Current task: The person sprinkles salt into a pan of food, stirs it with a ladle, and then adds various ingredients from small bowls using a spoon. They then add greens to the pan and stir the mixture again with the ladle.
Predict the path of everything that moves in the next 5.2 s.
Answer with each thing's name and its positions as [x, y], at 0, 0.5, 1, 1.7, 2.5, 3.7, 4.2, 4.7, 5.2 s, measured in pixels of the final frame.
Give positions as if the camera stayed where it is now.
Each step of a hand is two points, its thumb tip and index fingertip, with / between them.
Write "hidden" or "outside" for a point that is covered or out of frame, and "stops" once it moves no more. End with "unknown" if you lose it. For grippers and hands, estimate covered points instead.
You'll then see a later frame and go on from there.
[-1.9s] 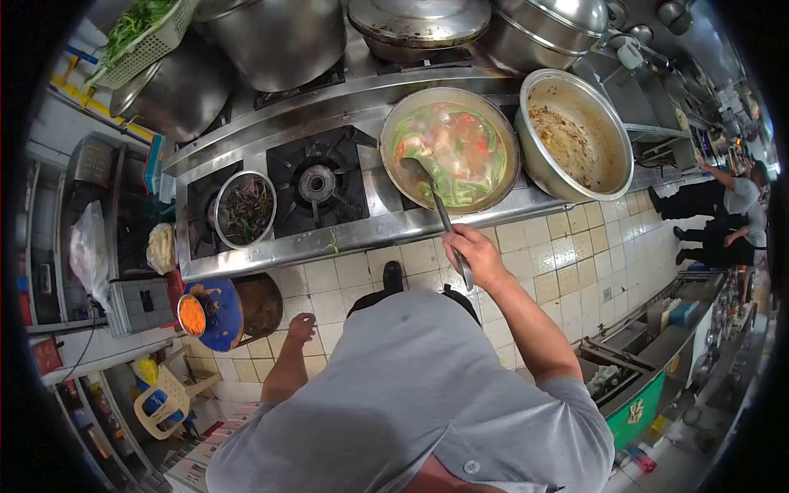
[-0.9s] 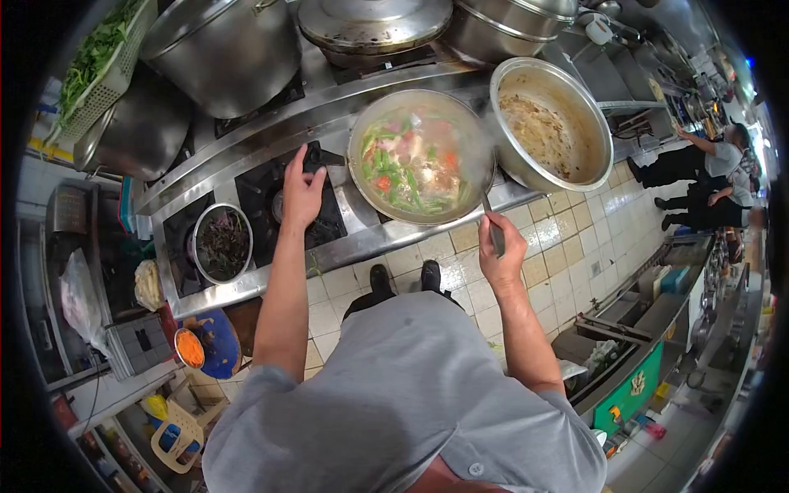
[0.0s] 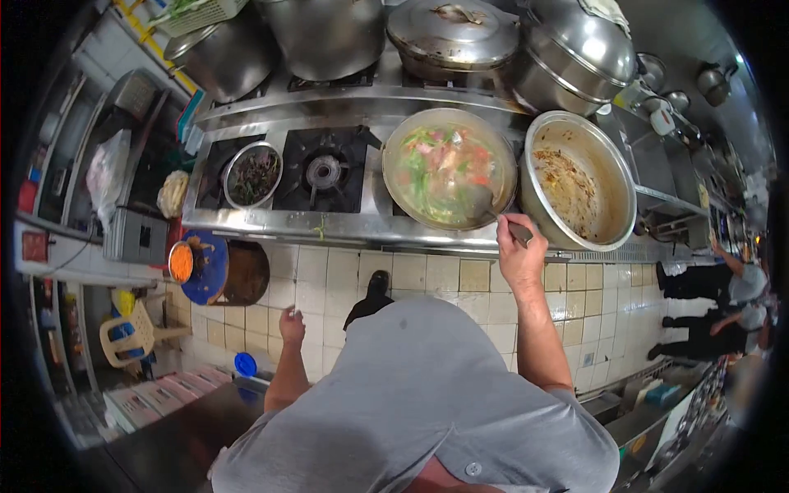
long metal ladle: [498, 216] [466, 168] [506, 161] [507, 204] [504, 196] [510, 189] [519, 181] [507, 184] [513, 182]
left hand: [298, 312]/[295, 306] [359, 399]/[354, 389] [342, 400]/[343, 395] [334, 379]/[332, 374] [341, 383]/[340, 379] stops
right hand: [501, 223]/[504, 220] [472, 183]/[473, 178] [521, 176]/[522, 171] [528, 212]/[526, 212] [522, 207]/[522, 206] [531, 194]/[529, 195] [549, 192]/[547, 191] [525, 190]/[525, 189] [543, 187]/[541, 189]

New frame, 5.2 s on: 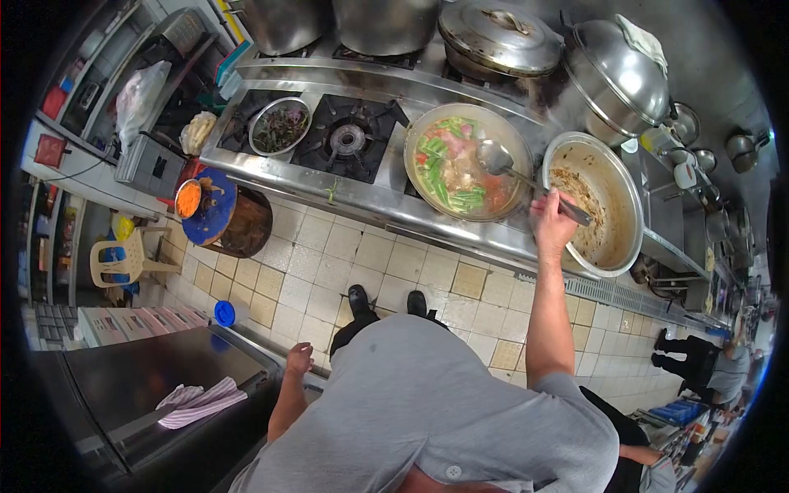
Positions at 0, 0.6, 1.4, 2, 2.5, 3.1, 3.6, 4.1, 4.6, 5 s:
long metal ladle: [525, 180] [510, 148] [268, 199] [172, 182] [179, 184] [150, 224] [149, 235] [141, 220] [127, 219] [121, 232]
left hand: [311, 347]/[310, 344] [310, 348]/[310, 345] [288, 352]/[291, 350] [54, 325]/[51, 307] unknown
right hand: [554, 190]/[551, 193] [587, 149]/[576, 154] unknown

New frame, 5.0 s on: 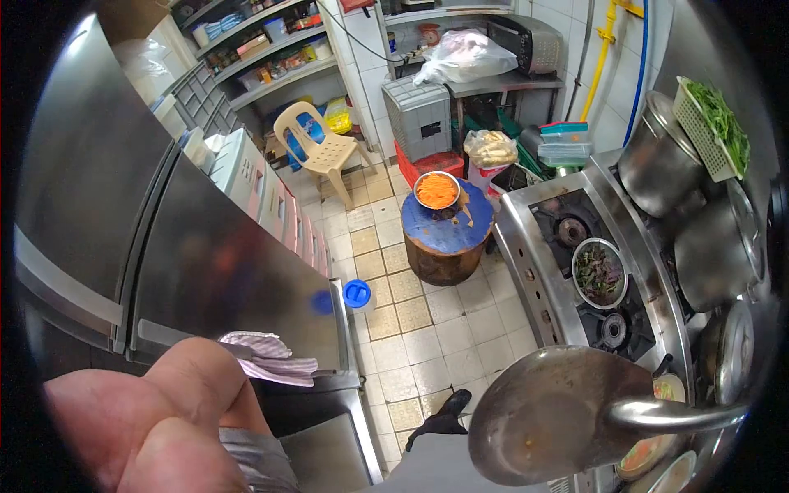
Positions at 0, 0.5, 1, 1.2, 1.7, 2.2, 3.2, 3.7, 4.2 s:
long metal ladle: [635, 415] [628, 432] [640, 462] [644, 477] hidden [681, 473] [629, 457] [661, 452] [669, 436]

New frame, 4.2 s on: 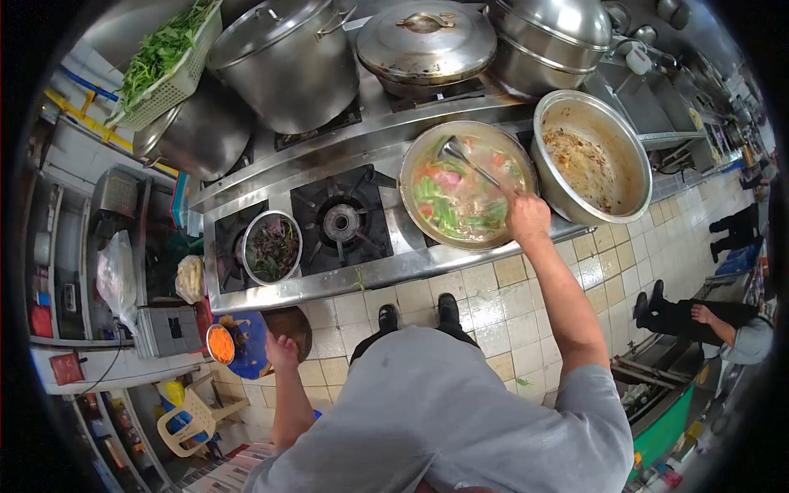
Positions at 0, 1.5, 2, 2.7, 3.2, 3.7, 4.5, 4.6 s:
long metal ladle: [481, 173] [512, 221] [568, 230] [624, 301] [623, 296] [631, 314] [644, 331] [646, 326]
small steel colander bowl: [271, 248] [272, 248] [416, 239] [526, 283] [543, 269] [560, 281] [583, 296] [583, 292]
bunch of dark purple-green leaves: [271, 249] [273, 250] [420, 240] [535, 290] [561, 263] [490, 180] [476, 183] [475, 182]
left hand: [267, 332]/[272, 334] [266, 282]/[267, 276] [362, 254]/[363, 251] [521, 313]/[557, 296] [559, 267]/[571, 247] [500, 178]/[502, 163] [486, 167]/[476, 159] [489, 155]/[479, 153]
right hand: [516, 205]/[506, 188] [514, 271]/[519, 257] [508, 275]/[511, 274] [550, 325]/[554, 317] [561, 309]/[563, 307] [575, 323]/[578, 318] [594, 337]/[599, 332] [594, 333]/[599, 328]

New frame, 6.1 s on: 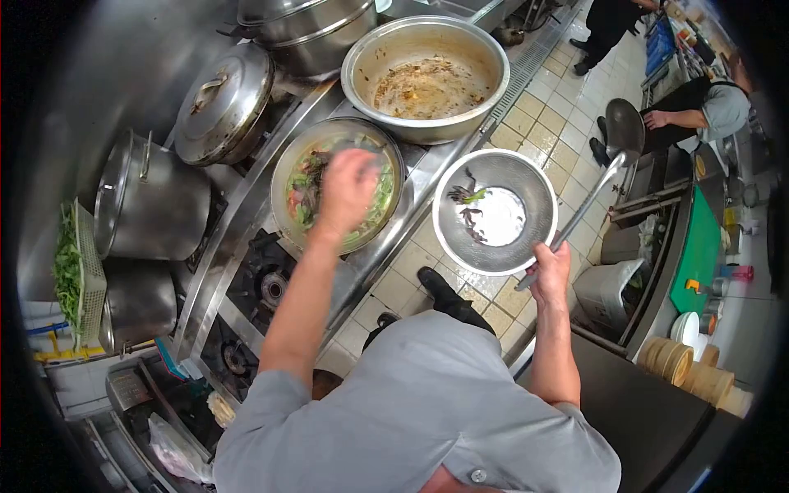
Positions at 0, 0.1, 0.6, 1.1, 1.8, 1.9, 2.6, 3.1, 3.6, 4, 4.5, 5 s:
long metal ladle: [595, 191] [584, 182] [569, 176] [582, 203] [618, 277] [644, 282] [679, 333] [646, 205] [364, 230] [386, 194] [391, 209] [371, 241]
small steel colander bowl: [496, 212] [486, 211] [465, 211] [487, 212] [556, 277] [581, 260] [718, 256] stops
left hand: [378, 175]/[373, 155] [453, 220]/[458, 187] [468, 251]/[475, 246] [329, 185]/[328, 172] [500, 269]/[501, 272] [540, 255]/[541, 257] [691, 252]/[689, 255] [426, 270]/[422, 272] [430, 417]/[429, 414] [386, 382]/[388, 381] [268, 254]/[251, 251] [289, 342]/[279, 336]
right hand: [536, 243]/[538, 236] [527, 239]/[529, 234] [509, 235]/[513, 233] [526, 244]/[528, 236] [575, 304]/[573, 308] [609, 305]/[603, 313] [657, 342]/[652, 349] [640, 251]/[639, 245] [401, 245]/[399, 247] [431, 211]/[420, 208] [438, 222]/[426, 215] [401, 255]/[399, 253]

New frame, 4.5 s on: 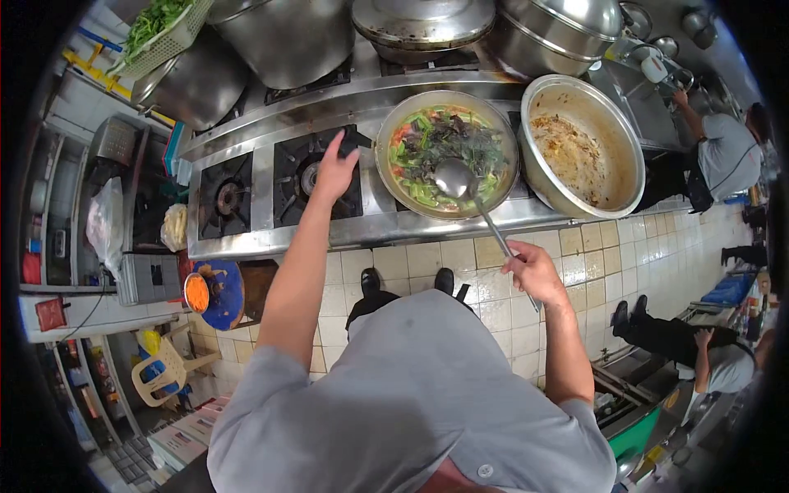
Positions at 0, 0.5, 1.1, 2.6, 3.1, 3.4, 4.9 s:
long metal ladle: [487, 218] [449, 225] [487, 152] [488, 201] [484, 173] [498, 149] [478, 172]
left hand: [358, 153]/[343, 136] [295, 230]/[291, 218] [284, 333]/[281, 330] [301, 290]/[299, 288] [299, 306]/[298, 305] [298, 313]/[297, 312] [297, 315]/[297, 313]
right hand: [511, 261]/[505, 247] [462, 257]/[459, 253] [490, 195]/[494, 175] [493, 228]/[493, 221] [489, 187]/[486, 185] [493, 181]/[498, 168] [483, 203]/[482, 189]

